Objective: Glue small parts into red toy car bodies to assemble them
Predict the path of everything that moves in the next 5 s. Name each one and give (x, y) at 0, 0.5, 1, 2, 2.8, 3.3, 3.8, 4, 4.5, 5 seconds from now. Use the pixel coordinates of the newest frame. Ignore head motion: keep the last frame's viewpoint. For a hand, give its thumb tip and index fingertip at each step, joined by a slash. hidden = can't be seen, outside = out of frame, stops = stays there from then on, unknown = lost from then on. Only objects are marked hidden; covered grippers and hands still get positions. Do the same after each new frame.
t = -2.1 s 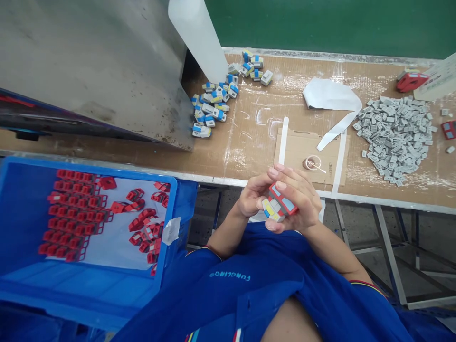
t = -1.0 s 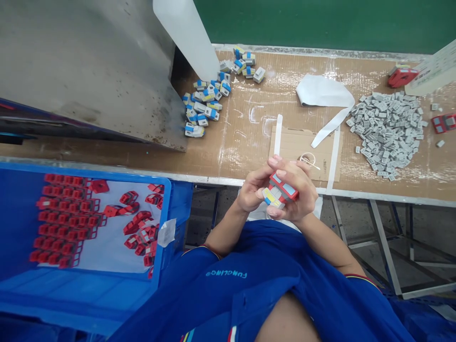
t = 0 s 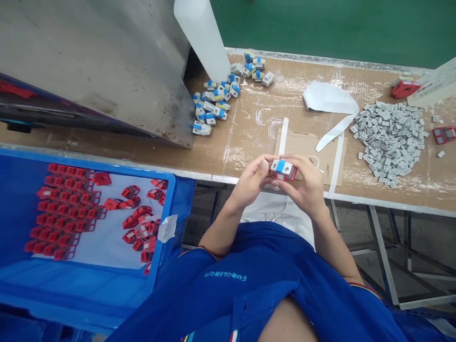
red toy car with blue, yellow and white top: (282, 171) (286, 171) (282, 180) (280, 180) (288, 179) (279, 178) (278, 171) (268, 113) (288, 32) outside
left hand: (266, 159)/(280, 166) (271, 177)/(273, 177) (285, 197)/(282, 162) (283, 195)/(283, 164) (292, 192)/(296, 161) (289, 190)/(289, 162) (281, 180)/(285, 157) (277, 125)/(280, 97) outside outside
right hand: (271, 181)/(277, 164) (291, 174)/(277, 179) (286, 198)/(276, 167) (285, 197)/(284, 164) (297, 190)/(278, 158) (284, 192)/(284, 161) (284, 188)/(281, 159) (325, 194)/(320, 172) (341, 168)/(332, 169) (344, 164)/(333, 167)

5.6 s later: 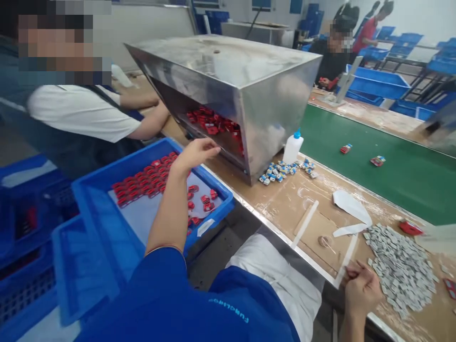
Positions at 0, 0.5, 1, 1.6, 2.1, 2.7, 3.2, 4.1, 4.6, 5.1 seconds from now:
red toy car body: hidden hidden hidden (245, 198) (304, 235) (311, 236) stops
thin glue applicator stick: (328, 246) (328, 246) (328, 246) (328, 246) (328, 246) (333, 243) (334, 242) (326, 237) stops
right hand: (367, 268)/(355, 264) (362, 271)/(355, 269) (361, 268)/(355, 266) (363, 270)/(353, 268) (340, 266)/(343, 262) (337, 245)/(330, 243) (343, 244)/(335, 245) (331, 240)/(326, 238) (325, 239)/(320, 238) (326, 239)/(320, 239)

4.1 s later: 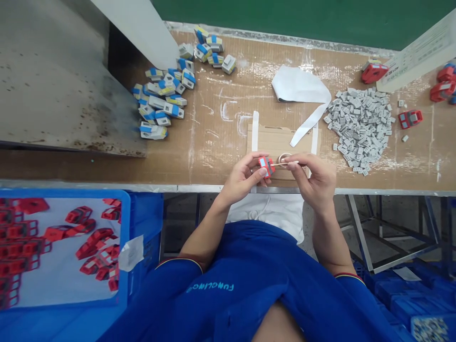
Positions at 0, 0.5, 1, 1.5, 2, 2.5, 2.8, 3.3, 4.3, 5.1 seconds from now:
thin glue applicator stick: (281, 164) (280, 167) (280, 165) (293, 160) stops
small gray plastic part: hidden hidden hidden hidden hidden hidden hidden (316, 156) (287, 181) (275, 178)
left hand: (269, 171)/(269, 157) (269, 171)/(271, 158) (270, 172)/(273, 160) (271, 173)/(274, 162) (267, 174)/(272, 161) (267, 174)/(271, 161) (268, 175)/(272, 161) (269, 176)/(274, 161) (268, 182)/(274, 163) (270, 183)/(275, 164)
right hand: (288, 164)/(282, 165) (281, 167)/(274, 169) (282, 166)/(275, 171) (301, 159)/(293, 162) (330, 150)/(326, 142) (331, 149)/(328, 148) (326, 158)/(318, 156) (317, 158)/(315, 154) (287, 184)/(291, 180) (272, 177)/(274, 178)

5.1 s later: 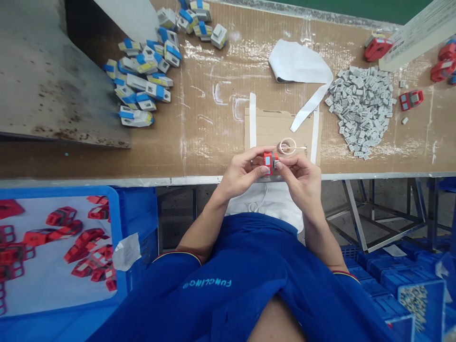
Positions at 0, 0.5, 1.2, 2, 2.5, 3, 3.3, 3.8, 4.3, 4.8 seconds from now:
left hand: (272, 171)/(275, 150) (270, 173)/(272, 150) (270, 179)/(274, 161) (271, 182)/(276, 162) (268, 178)/(273, 159) (268, 177)/(274, 159) (267, 178)/(273, 160) (269, 179)/(278, 161) (268, 177)/(273, 158) (268, 177)/(274, 157)
right hand: (274, 163)/(275, 165) (273, 163)/(270, 167) (275, 172)/(280, 180) (276, 175)/(278, 182) (273, 172)/(277, 181) (273, 171)/(274, 179) (273, 172)/(275, 180) (269, 177)/(276, 179) (270, 171)/(275, 177) (273, 172)/(275, 178)

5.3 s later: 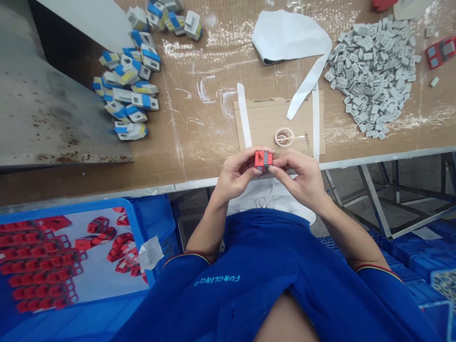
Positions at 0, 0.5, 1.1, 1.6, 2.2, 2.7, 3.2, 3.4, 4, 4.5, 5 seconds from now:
red toy car body: (264, 161) (266, 163) (254, 166) (255, 170) (268, 173) (268, 157) (272, 161) (270, 164) (264, 176) (258, 179) (252, 178)
left hand: (264, 172)/(270, 150) (266, 174)/(272, 155) (257, 179)/(258, 154) (260, 185)/(254, 154) (258, 181)/(260, 178) (256, 165)/(263, 162) (258, 170)/(267, 167) (254, 174)/(262, 171) (268, 195)/(262, 164) (264, 197)/(260, 157) (270, 197)/(264, 161)
right hand: (269, 168)/(271, 174) (270, 170)/(273, 178) (260, 178)/(263, 170) (259, 184)/(259, 156) (267, 187)/(258, 160) (265, 174)/(258, 140) (269, 178)/(261, 147) (267, 182)/(257, 149) (271, 190)/(271, 164) (264, 189)/(261, 163) (268, 182)/(259, 184)

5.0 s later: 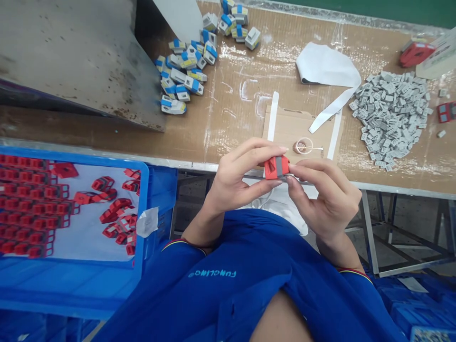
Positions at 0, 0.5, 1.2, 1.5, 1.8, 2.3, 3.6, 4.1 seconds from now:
red toy car body: (276, 168) (277, 170) (271, 167) (270, 167) (269, 168) (263, 162) (272, 166) (269, 161)
left hand: (286, 189)/(294, 155) (281, 184)/(295, 159) (277, 186)/(285, 153) (273, 185)/(281, 154) (273, 186)/(280, 156) (270, 186)/(274, 150) (272, 168)/(286, 148) (280, 173)/(290, 141)
right hand: (288, 176)/(284, 173) (285, 176)/(282, 180) (281, 176)/(277, 179) (279, 173)/(273, 179) (278, 174)/(274, 181) (273, 171)/(268, 176) (263, 177)/(272, 146) (268, 166)/(276, 146)

